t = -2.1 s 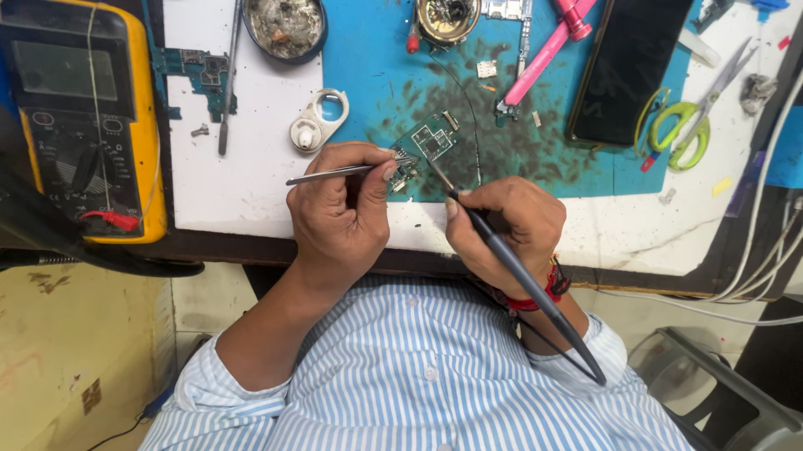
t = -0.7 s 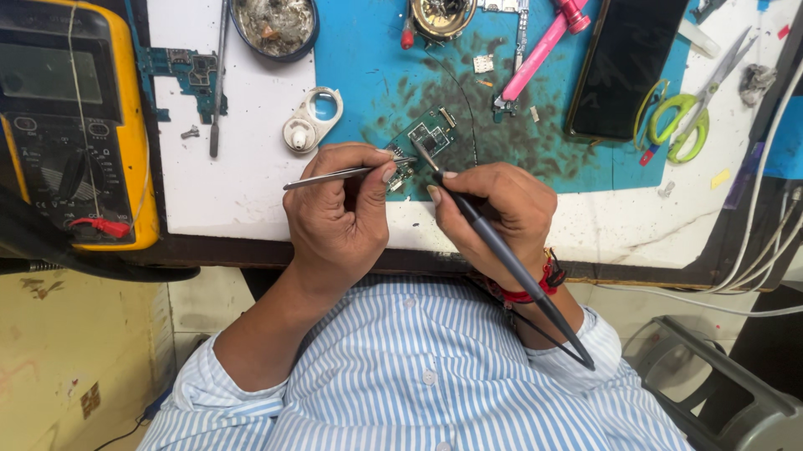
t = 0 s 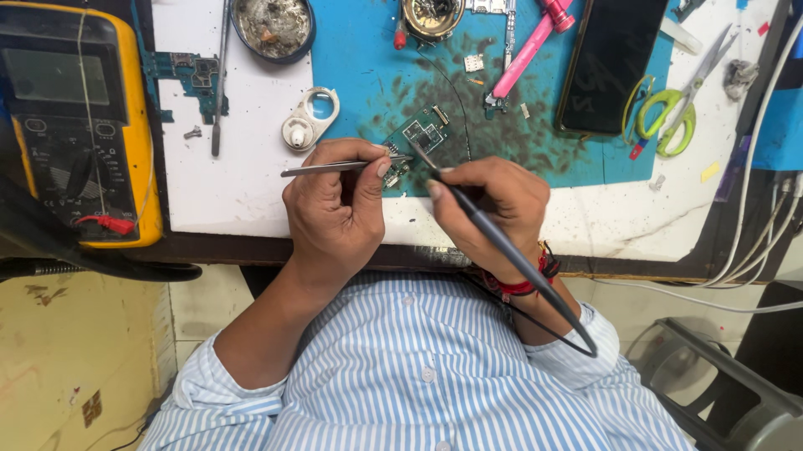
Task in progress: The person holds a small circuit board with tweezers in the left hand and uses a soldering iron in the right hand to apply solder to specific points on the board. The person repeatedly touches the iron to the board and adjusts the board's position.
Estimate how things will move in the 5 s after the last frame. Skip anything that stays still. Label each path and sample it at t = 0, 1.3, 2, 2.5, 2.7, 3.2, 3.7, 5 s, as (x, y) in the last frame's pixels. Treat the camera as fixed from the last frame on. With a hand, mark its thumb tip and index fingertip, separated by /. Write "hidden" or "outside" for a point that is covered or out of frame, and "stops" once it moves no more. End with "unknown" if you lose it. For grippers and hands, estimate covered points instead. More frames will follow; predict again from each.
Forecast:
metal tweezers: (344, 167) (328, 163) (329, 164) (342, 164) (342, 167) (324, 155) (347, 165) (348, 167)
soldering iron: (497, 239) (470, 202) (476, 201) (472, 204) (504, 223) (478, 200) (505, 243) (498, 245)
small green circuit board: (412, 144) (423, 137) (434, 134) (430, 136) (437, 139) (425, 127) (425, 118) (425, 118)
left hand: (384, 159)/(376, 155) (373, 156)/(364, 143) (377, 158)/(367, 144) (383, 157)/(375, 146) (385, 159)/(377, 148) (369, 153)/(359, 133) (385, 158)/(381, 142) (388, 156)/(382, 142)
right hand: (435, 185)/(447, 174) (451, 161)/(461, 119) (472, 140)/(468, 112) (456, 148)/(466, 120) (471, 180)/(493, 138) (474, 156)/(452, 113) (464, 193)/(475, 164) (449, 191)/(466, 184)

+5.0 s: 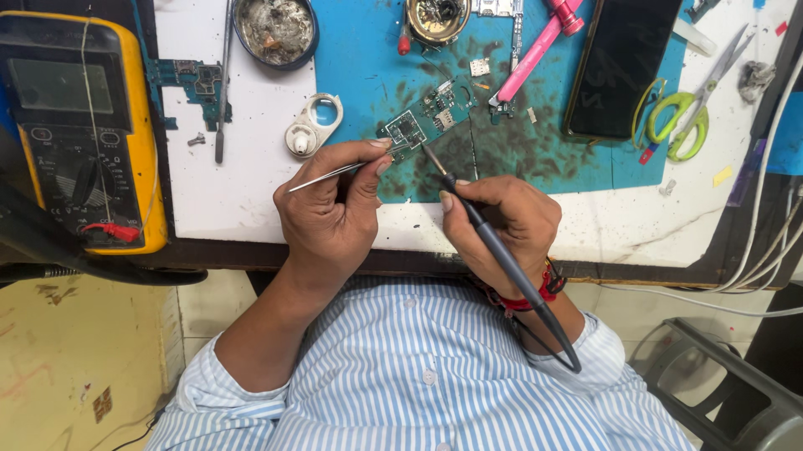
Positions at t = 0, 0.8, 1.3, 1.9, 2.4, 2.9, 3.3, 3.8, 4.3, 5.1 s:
metal tweezers: (345, 170) (344, 172) (344, 172) (345, 171) (342, 171) (343, 171) (343, 170) (328, 166) stops
left hand: (385, 159)/(379, 145) (383, 161)/(378, 150) (384, 161)/(376, 148) (383, 160)/(378, 149) (382, 159)/(377, 147) (383, 160)/(377, 148) (382, 159)/(377, 147) (370, 156)/(362, 151) stops

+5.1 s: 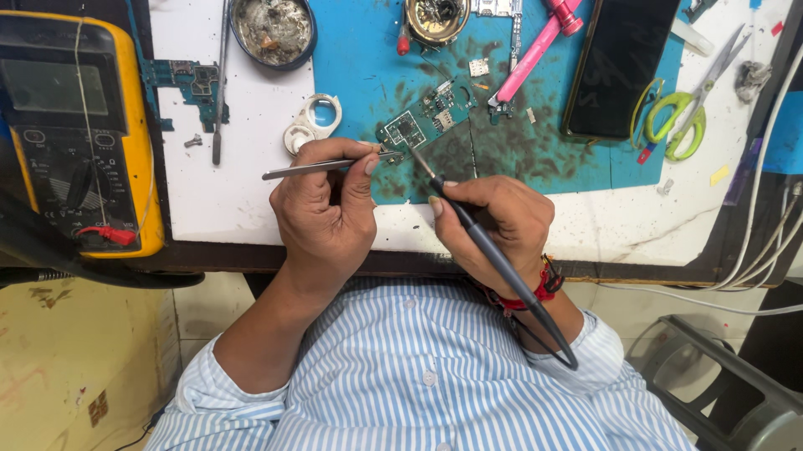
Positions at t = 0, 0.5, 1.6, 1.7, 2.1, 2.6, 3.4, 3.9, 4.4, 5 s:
metal tweezers: (330, 167) (337, 146) (309, 183) (312, 159) (334, 153) stops
soldering iron: (486, 246) (485, 230) (504, 219) (516, 231) (506, 250) stops
small green circuit board: (423, 120) (419, 121) (392, 138) stops
left hand: (374, 157)/(363, 153) (359, 143)/(369, 127) (366, 177)/(356, 156) (372, 154)/(365, 138) (387, 144)/(373, 141) stops
right hand: (439, 201)/(452, 187) (453, 178)/(459, 151) (474, 186)/(501, 152) (477, 182)/(489, 161) (455, 197)/(467, 190) stops

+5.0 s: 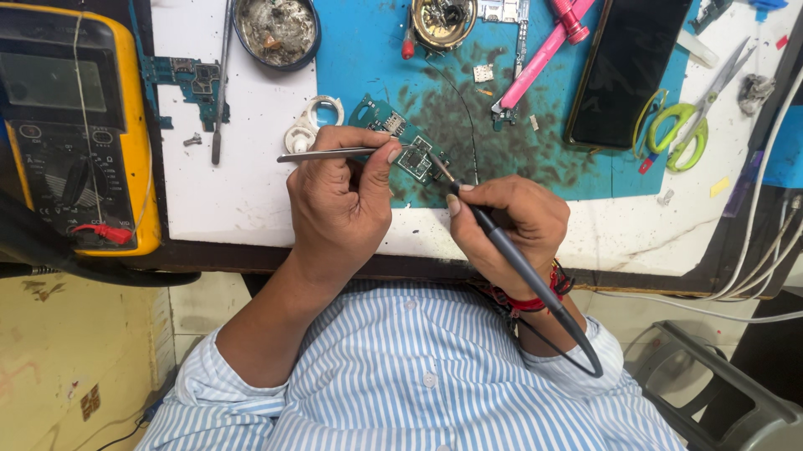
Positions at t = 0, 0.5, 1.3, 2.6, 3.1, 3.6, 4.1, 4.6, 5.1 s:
right hand: (456, 198)/(467, 191) (455, 198)/(467, 191) (454, 198)/(466, 188) (456, 199)/(468, 192) (468, 190)/(483, 182) (473, 191)/(487, 191) (455, 196)/(467, 191) stops

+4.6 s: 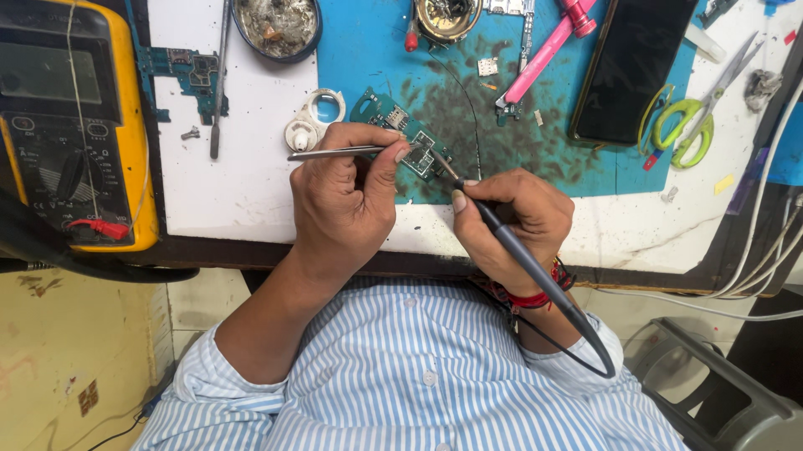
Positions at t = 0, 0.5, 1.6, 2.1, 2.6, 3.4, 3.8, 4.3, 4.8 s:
metal tweezers: (353, 152) (354, 151) (323, 152) (337, 149) stops
soldering iron: (514, 247) (515, 248) (468, 222) (522, 243) (514, 247) stops
small green circuit board: (400, 133) (400, 133) (410, 126) (422, 124) stops
left hand: (402, 145)/(392, 140) (404, 145)/(393, 141) (383, 144)/(370, 136) (385, 143)/(373, 142) stops
right hand: (461, 194)/(473, 187) (461, 193)/(474, 188) (431, 182)/(442, 153) (462, 193)/(471, 185) (453, 201)/(464, 191) stops

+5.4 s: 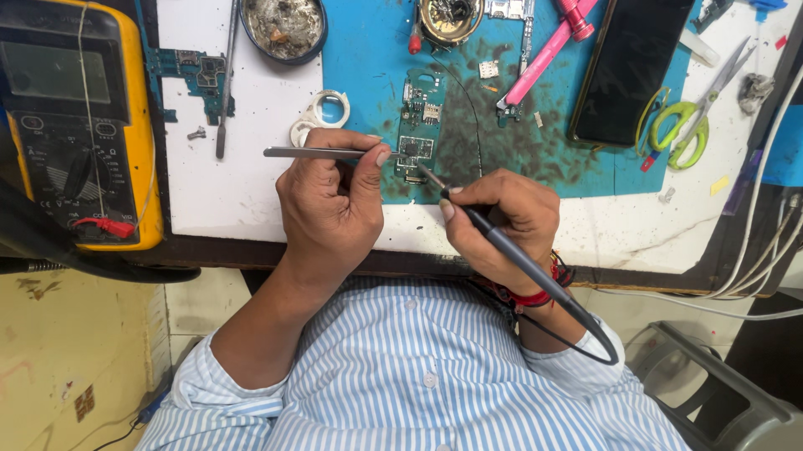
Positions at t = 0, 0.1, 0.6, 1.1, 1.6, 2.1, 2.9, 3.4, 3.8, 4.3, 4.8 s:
metal tweezers: (334, 154) (334, 154) (327, 152) (328, 153) (333, 154) (334, 155) (325, 150) (357, 156) (358, 159) (380, 158) (382, 160)
soldering iron: (508, 248) (505, 247) (502, 245) (503, 246) (506, 251) (509, 248) (450, 212) (485, 190) (473, 190) (539, 248) (524, 246)
small green circuit board: (420, 127) (420, 127) (420, 127) (420, 127) (420, 127) (420, 127) (422, 126) (434, 172) stops
left hand: (384, 146)/(370, 146) (384, 144)/(373, 146) (377, 144)/(367, 146) (379, 144)/(366, 146) (382, 145)/(371, 144) (384, 146)/(372, 145) (379, 142)/(369, 137) (411, 156)/(401, 145) (413, 149)/(402, 136) (425, 151)/(416, 140) (426, 154)/(416, 144)
right hand: (448, 205)/(457, 195) (445, 205)/(457, 195) (443, 207)/(454, 194) (443, 206)/(454, 192) (446, 207)/(457, 199) (451, 204)/(461, 196) (396, 186)/(445, 136) (468, 138)/(481, 104) (453, 129)/(471, 100) (484, 190)/(500, 182) (475, 190)/(487, 185)

